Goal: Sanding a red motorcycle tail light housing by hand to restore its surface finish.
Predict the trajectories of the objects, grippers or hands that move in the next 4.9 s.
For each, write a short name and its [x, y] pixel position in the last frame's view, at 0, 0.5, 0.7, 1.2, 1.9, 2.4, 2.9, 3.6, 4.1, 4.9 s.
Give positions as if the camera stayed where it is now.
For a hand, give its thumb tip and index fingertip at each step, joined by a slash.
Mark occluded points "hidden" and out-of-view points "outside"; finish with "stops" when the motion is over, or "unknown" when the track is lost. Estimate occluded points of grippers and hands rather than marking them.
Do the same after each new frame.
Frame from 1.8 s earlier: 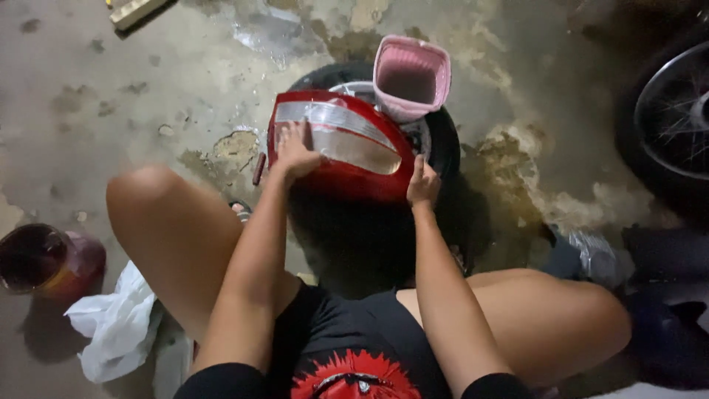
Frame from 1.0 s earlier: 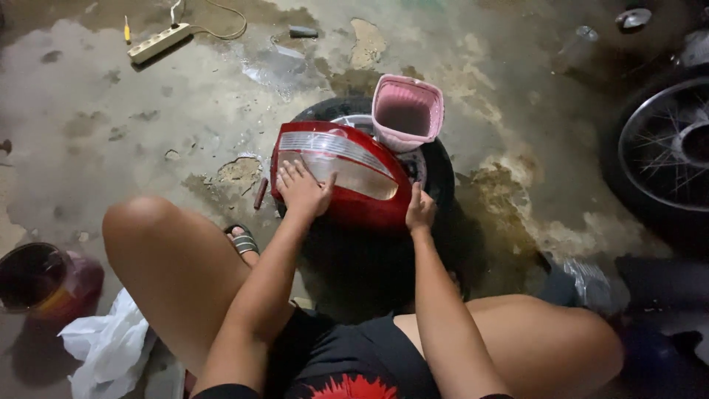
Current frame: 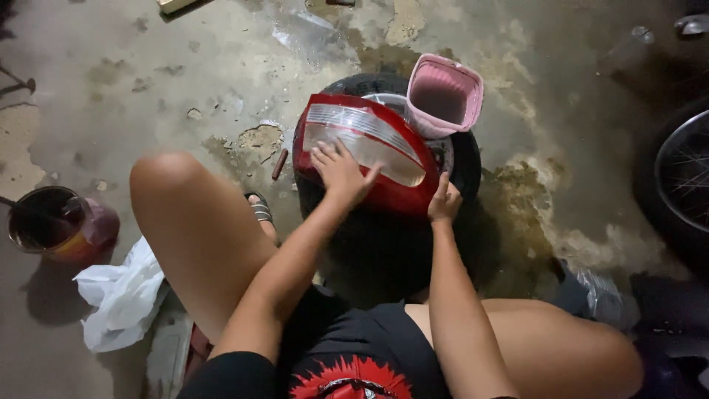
small piece of sandpaper: [329, 152] [381, 170] [371, 164] [346, 150] [311, 131] [319, 132] [327, 134] [430, 188] hidden hidden
left hand: [384, 167]/[334, 139] [427, 208]/[392, 162] [380, 158]/[331, 136] [427, 208]/[413, 158] [360, 139]/[316, 119] [417, 176]/[393, 131] [379, 154]/[335, 121] [433, 251]/[445, 197] [365, 147]/[330, 125] [396, 194]/[365, 129]
right hand: [448, 172]/[430, 189] [448, 172]/[430, 188] [446, 172]/[431, 190] [448, 175]/[432, 192] [449, 173]/[433, 189] [448, 174]/[433, 190] [454, 175]/[435, 189] [473, 179]/[443, 181] [468, 175]/[440, 182] [464, 174]/[436, 183]

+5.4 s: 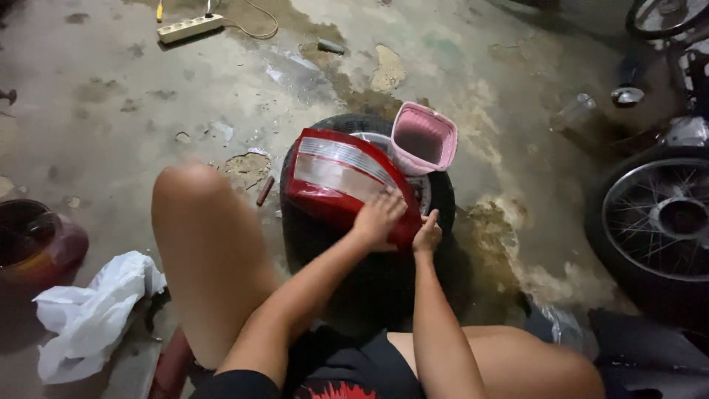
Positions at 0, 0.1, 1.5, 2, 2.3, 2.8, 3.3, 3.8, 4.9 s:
small piece of sandpaper: [389, 201] hidden hidden [400, 213] [400, 214] [399, 215] [399, 217] [321, 179] hidden
left hand: [388, 251]/[404, 203] [379, 236]/[392, 187] [332, 181]/[300, 160] [421, 260]/[412, 219] [373, 187]/[349, 163] [394, 216]/[371, 169] [414, 253]/[413, 220] [361, 208]/[332, 173] [374, 213]/[345, 176]
right hand: [438, 209]/[416, 217] [438, 209]/[416, 218] [439, 211]/[418, 219] [441, 216]/[416, 222] [438, 215]/[414, 222] [447, 215]/[419, 221] [449, 219]/[419, 223] [447, 215]/[418, 221] [442, 215]/[414, 222]

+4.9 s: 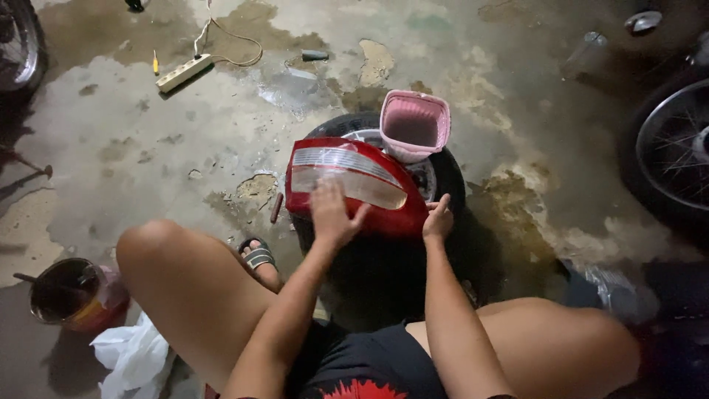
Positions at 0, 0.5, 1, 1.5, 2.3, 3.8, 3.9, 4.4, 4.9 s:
small piece of sandpaper: hidden [378, 198] [319, 185] [392, 211] [393, 212] hidden hidden hidden hidden
left hand: [373, 208]/[338, 177] [403, 232]/[392, 192] [361, 191]/[325, 174] [410, 247]/[405, 206] [425, 256]/[409, 208] [369, 202]/[335, 175] [404, 227]/[383, 187] [377, 190]/[347, 165] [397, 244]/[387, 182]

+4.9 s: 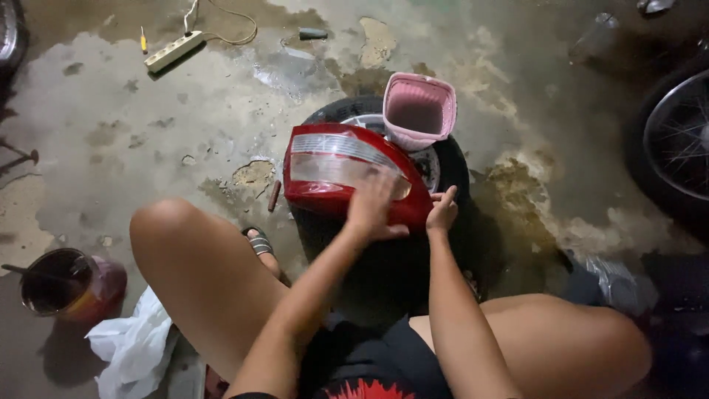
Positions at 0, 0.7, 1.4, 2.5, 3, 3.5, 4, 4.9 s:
small piece of sandpaper: hidden hidden [389, 186] [404, 198] [365, 174] [325, 150] [356, 164] [406, 189]
left hand: [403, 236]/[393, 173] [375, 188]/[335, 148] [421, 239]/[404, 182] [428, 251]/[420, 196] [362, 164]/[325, 142] [373, 176]/[336, 141] [407, 183]/[388, 151] [425, 225]/[420, 192]
right hand: [456, 185]/[428, 195] [454, 183]/[428, 194] [453, 186]/[428, 198] [449, 162]/[446, 184] [437, 170]/[434, 187] [431, 174]/[426, 192] [436, 179]/[429, 191] [458, 180]/[429, 194]

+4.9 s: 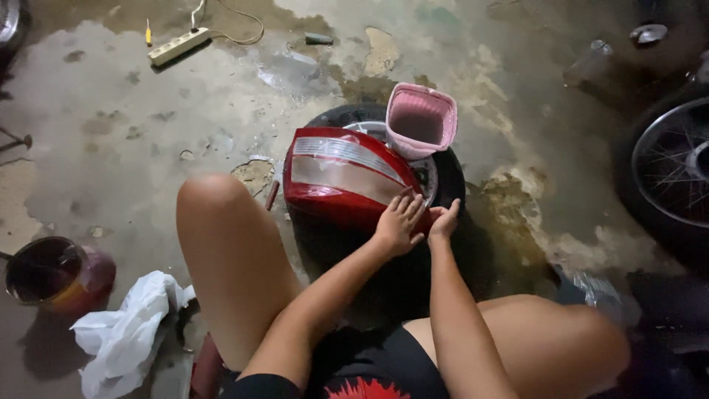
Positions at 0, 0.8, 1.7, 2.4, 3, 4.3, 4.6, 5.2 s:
small piece of sandpaper: [408, 201] [347, 166] [296, 161] [410, 207] [324, 186] [400, 206] [399, 207] [396, 210]
left hand: [425, 238]/[422, 205] [394, 194]/[358, 155] [340, 163]/[300, 149] [406, 245]/[424, 210] [375, 218]/[334, 177] [413, 254]/[412, 207] [357, 182]/[318, 151] [408, 258]/[408, 212]
right hand: [457, 196]/[428, 208] [449, 191]/[432, 210] [450, 186]/[429, 208] [453, 185]/[432, 209] [451, 184]/[435, 208] [446, 186]/[433, 203] stops

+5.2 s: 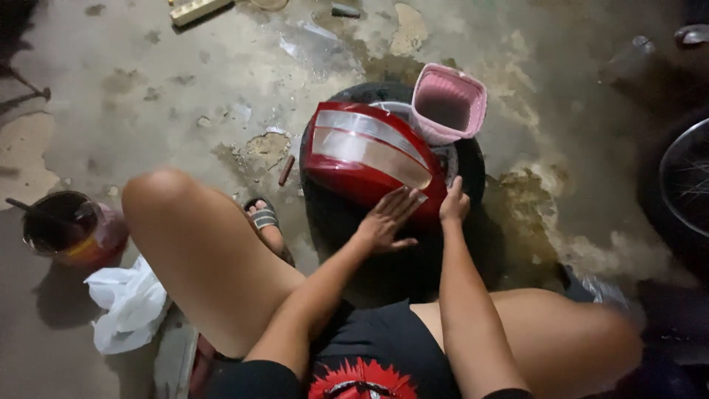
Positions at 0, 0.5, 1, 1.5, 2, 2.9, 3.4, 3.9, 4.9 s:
small piece of sandpaper: [409, 197] [326, 162] [366, 178] [405, 193] [299, 159] hidden hidden hidden [355, 171]
left hand: [417, 246]/[421, 200] [376, 195]/[337, 153] [396, 209]/[384, 164] [417, 242]/[417, 195] [349, 166]/[304, 147] [382, 174]/[334, 140] [385, 175]/[339, 140] [395, 197]/[367, 154] [408, 195]/[356, 164]

